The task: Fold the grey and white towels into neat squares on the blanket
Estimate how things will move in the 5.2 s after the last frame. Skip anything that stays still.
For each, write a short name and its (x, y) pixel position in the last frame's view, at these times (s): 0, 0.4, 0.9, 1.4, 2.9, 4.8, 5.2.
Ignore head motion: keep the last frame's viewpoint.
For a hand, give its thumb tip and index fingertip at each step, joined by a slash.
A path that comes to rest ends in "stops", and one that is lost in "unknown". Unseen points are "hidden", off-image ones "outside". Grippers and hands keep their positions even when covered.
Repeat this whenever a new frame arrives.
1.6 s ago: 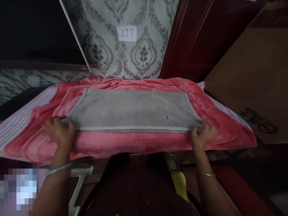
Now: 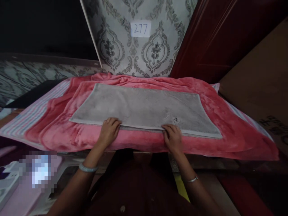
grey towel: (145, 109) (145, 109) (136, 107) (137, 105) (138, 107) (148, 111) (144, 113)
left hand: (119, 125)/(122, 123) (112, 125)/(118, 124) (114, 122)/(115, 124) (132, 121)/(134, 114) (173, 121)/(181, 113) (98, 103)/(97, 102) (89, 105)/(88, 106)
right hand: (165, 131)/(161, 127) (173, 131)/(168, 129) (179, 127)/(174, 126) (180, 119)/(181, 114) (196, 95)/(195, 96) unknown

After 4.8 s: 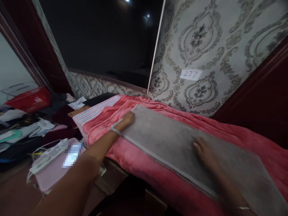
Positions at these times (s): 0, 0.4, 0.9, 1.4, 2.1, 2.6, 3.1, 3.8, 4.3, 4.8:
grey towel: (184, 147) (179, 147) (173, 144) (175, 140) (176, 137) (183, 141) stops
left hand: (136, 118)/(135, 116) (129, 117)/(127, 117) (125, 115)/(126, 115) unknown

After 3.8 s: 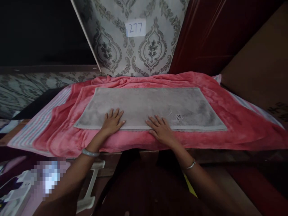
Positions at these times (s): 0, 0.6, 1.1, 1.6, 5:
grey towel: (148, 108) (148, 108) (148, 108) (148, 108) (165, 109)
left hand: (125, 120)/(123, 111) (141, 130)/(143, 123) (149, 130)/(151, 121) (148, 128)/(150, 119) (146, 119)/(151, 115)
right hand: (148, 130)/(144, 121) (160, 135)/(155, 126) (182, 125)/(182, 117) (167, 115)/(168, 106) (192, 120)/(194, 114)

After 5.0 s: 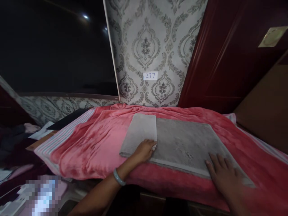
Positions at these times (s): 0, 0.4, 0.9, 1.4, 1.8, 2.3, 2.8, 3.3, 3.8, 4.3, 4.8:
left hand: (154, 149)/(159, 146) (149, 147)/(155, 141) (143, 155)/(151, 145) (156, 153)/(164, 147) (160, 156)/(167, 151) (166, 159)/(172, 152) (158, 150)/(160, 144) (151, 151)/(149, 140) (150, 151)/(151, 142) (150, 151)/(147, 141) (148, 154)/(148, 142)
right hand: (207, 163)/(209, 155) (198, 147)/(197, 141) (153, 125)/(154, 122) (163, 126)/(161, 119) (165, 128)/(164, 123) (170, 130)/(167, 125) (169, 130)/(168, 125) (169, 130)/(168, 124) (157, 141)/(156, 132) (140, 131)/(138, 125) (146, 121)/(145, 116)

